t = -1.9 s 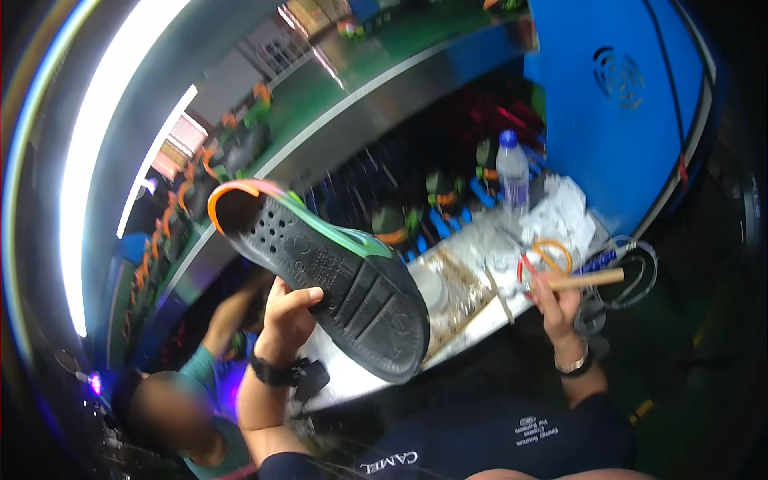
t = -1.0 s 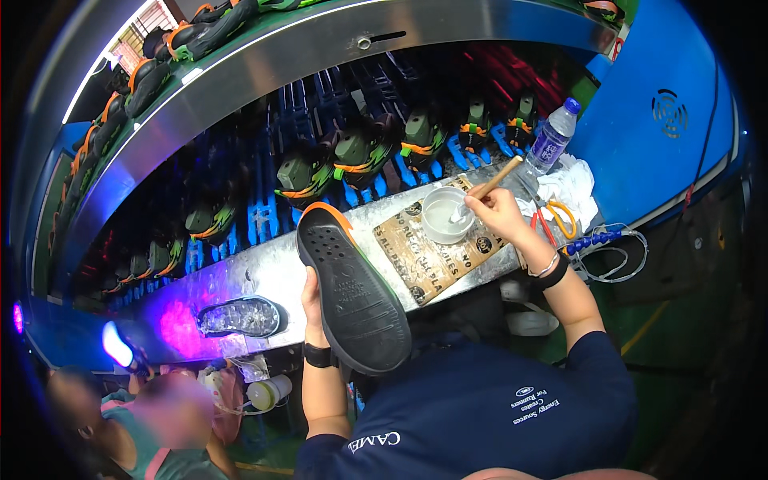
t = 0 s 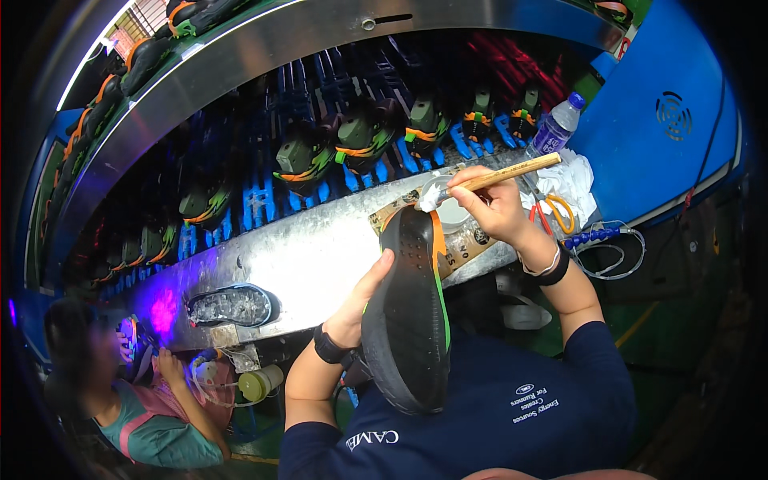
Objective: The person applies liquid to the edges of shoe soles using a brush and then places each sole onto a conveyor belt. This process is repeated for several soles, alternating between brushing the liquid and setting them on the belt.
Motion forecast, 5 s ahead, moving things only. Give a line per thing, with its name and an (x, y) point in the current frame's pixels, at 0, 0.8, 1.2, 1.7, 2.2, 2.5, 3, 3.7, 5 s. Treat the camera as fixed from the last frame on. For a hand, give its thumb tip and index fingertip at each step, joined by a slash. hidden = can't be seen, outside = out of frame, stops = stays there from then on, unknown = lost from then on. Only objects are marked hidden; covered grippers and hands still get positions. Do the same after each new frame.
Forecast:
wooden-handled brush: (494, 178) (496, 202) (508, 196) (500, 229) (512, 268) (518, 268) (610, 253) (591, 240) (604, 248)
black sole with orange heel: (408, 306) (415, 289) (419, 289) (422, 280) (405, 253) (402, 236) outside outside outside
left hand: (387, 249)/(425, 254) (397, 246)/(401, 224) (405, 250)/(398, 219) (411, 248)/(397, 210) (397, 235)/(367, 182) (394, 224)/(358, 168) outside outside outside
right hand: (455, 193)/(451, 186) (464, 212)/(463, 208) (471, 204)/(470, 202) (459, 234)/(459, 229) (469, 268)/(471, 261) (479, 271)/(480, 262) (593, 243)/(588, 236) (580, 233)/(574, 230) (592, 240)/(586, 237)

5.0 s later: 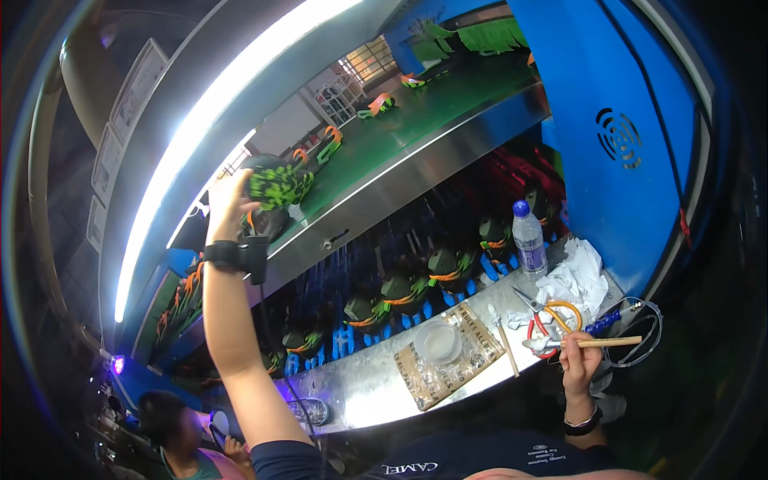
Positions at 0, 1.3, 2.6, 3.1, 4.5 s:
wooden-handled brush: (590, 343) (507, 330) (414, 363) (421, 360) (410, 359)
black sole with orange heel: (276, 184) (306, 343) (328, 351) (336, 357) (356, 355)
left hand: (248, 169)/(247, 173) (291, 349)/(320, 320) (346, 391)/(330, 367) (358, 398)/(319, 363) (355, 375)/(352, 344)
right hand: (572, 341)/(567, 339) (487, 335)/(483, 330) (396, 374)/(396, 371) (403, 369)/(404, 368) (388, 364)/(386, 360)

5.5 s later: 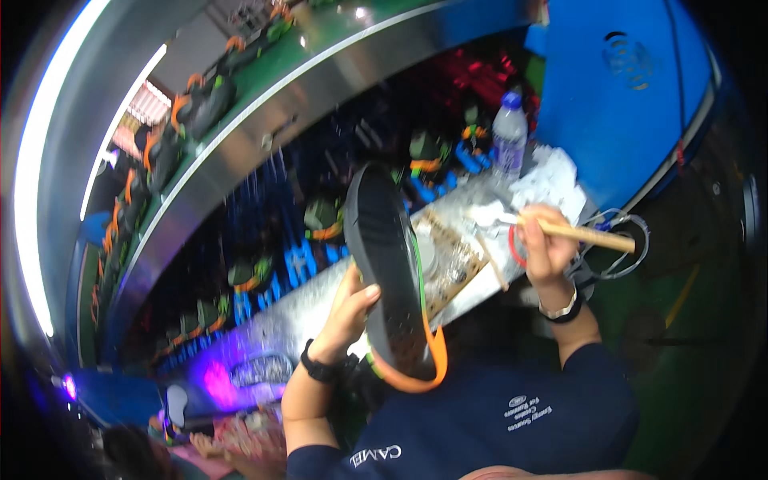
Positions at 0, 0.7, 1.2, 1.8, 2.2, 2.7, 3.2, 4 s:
wooden-handled brush: (558, 229) (616, 265) (603, 256) (599, 256) (527, 237) (431, 234) (453, 225) (451, 261)
black sole with orange heel: (391, 278) outside stops
black sole with orange heel: hidden hidden (205, 111) (177, 112) (162, 138) (349, 346) (347, 304) (338, 222)
left hand: (376, 287)/(378, 247) (314, 44)/(269, 29) (222, 108)/(199, 118) (184, 107)/(127, 116) (127, 153)/(129, 144) (315, 348)/(326, 327) (305, 332)/(335, 307) (345, 318)/(311, 252)
right hand: (526, 224)/(524, 215) (598, 257)/(594, 251) (582, 249)/(576, 246) (578, 251)/(573, 245) (498, 243)/(495, 242) (420, 253)/(428, 249) (435, 246)/(440, 244) (417, 282)/(411, 275)

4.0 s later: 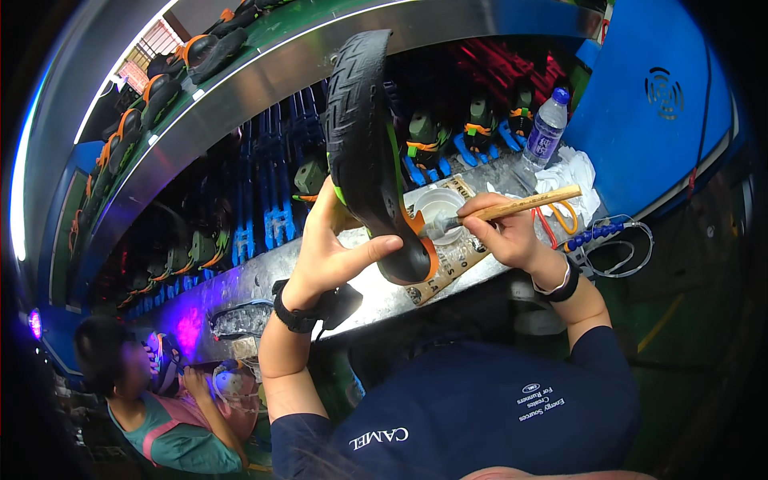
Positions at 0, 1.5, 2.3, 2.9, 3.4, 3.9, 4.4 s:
wooden-handled brush: (506, 208) (510, 231) (529, 192) (591, 202) (630, 255) (634, 252) (623, 230)
black sole with orange heel: (372, 162) (381, 178) (424, 200) (455, 178) outside outside outside
left hand: (399, 245)/(372, 167) (397, 225)/(381, 171) (431, 243)/(420, 196) (452, 197)/(437, 170) outside outside outside
right hand: (468, 224)/(464, 215) (468, 237)/(465, 227) (484, 182)/(485, 174) (559, 193)/(561, 183) (620, 240)/(616, 235) (624, 234)/(620, 230) (607, 215)/(604, 210)

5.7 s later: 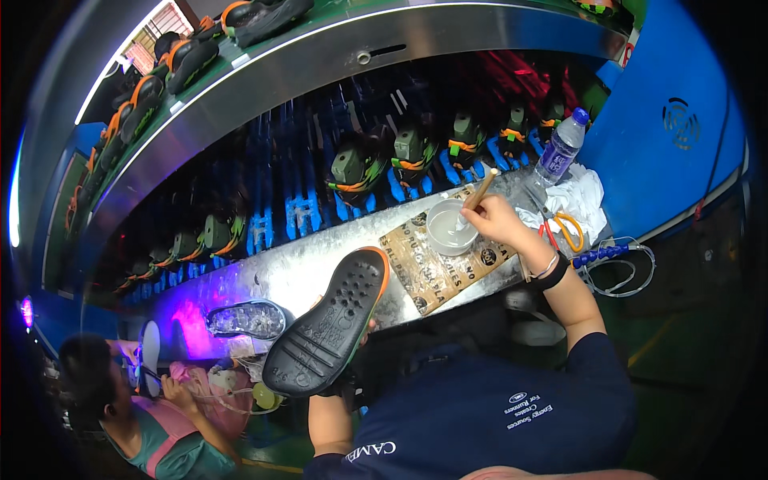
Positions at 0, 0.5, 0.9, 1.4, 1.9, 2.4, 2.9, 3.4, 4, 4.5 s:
wooden-handled brush: (476, 198) (498, 200) (491, 221) (491, 226) (496, 240) (502, 239) (494, 257) (509, 300) (594, 269) (610, 265)
black sole with orange heel: (328, 324) (363, 310) (387, 319) (386, 323) (402, 314) (403, 310) (410, 299) (398, 272) outside outside
left hand: (327, 298)/(363, 292) (353, 273)/(377, 272) (378, 272)/(408, 277) (379, 272)/(409, 276) (389, 270)/(402, 252) (389, 272)/(390, 240) (398, 265)/(382, 227) (387, 248)/(357, 196) (365, 35)/outside outside
right hand: (465, 212)/(469, 212) (475, 220)/(474, 217) (460, 236)/(457, 228) (457, 233)/(456, 225) (460, 254)/(459, 249) (465, 248)/(463, 244) (452, 263)/(454, 258) (466, 302)/(469, 294) (575, 261)/(569, 260) (593, 254)/(588, 252)

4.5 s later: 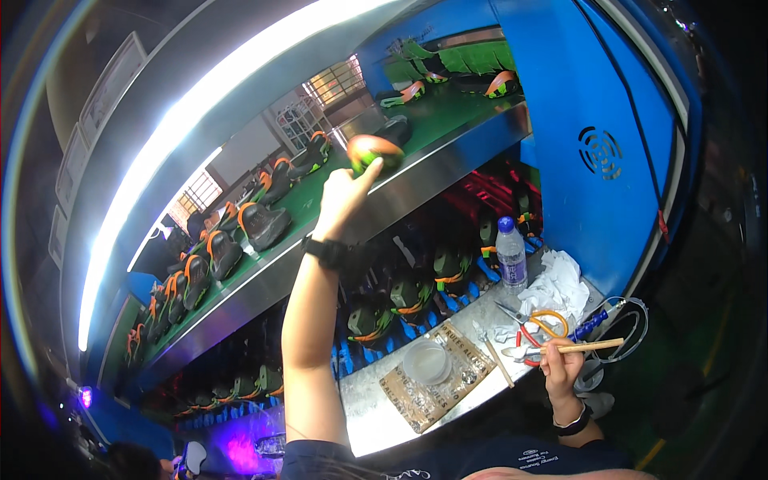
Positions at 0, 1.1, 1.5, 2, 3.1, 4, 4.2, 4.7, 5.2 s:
wooden-handled brush: (576, 347) (608, 327) (593, 317) (588, 347) (451, 338) (426, 358) (432, 356) (437, 359) (436, 361)
black sole with orange heel: (378, 144) (396, 117) (396, 117) (396, 117) hidden hidden hidden hidden hidden
black sole with orange heel: hidden (294, 156) (325, 150) (340, 176) (361, 431) (369, 436) (372, 434) (377, 432) (382, 429)
left hand: (378, 168)/(357, 174) (298, 165)/(286, 169) (277, 174)/(286, 134) (361, 166)/(342, 168) (342, 407)/(366, 403) (358, 405)/(386, 408) (356, 402)/(384, 401) (359, 402)/(379, 389) (362, 401)/(377, 382)
right hand: (551, 347)/(547, 347) (588, 319)/(583, 321) (571, 314)/(567, 312) (558, 348)/(557, 345) (437, 357)/(441, 355) (404, 370)/(403, 364) (413, 366)/(412, 361) (414, 372)/(413, 368) (411, 370)/(411, 368)

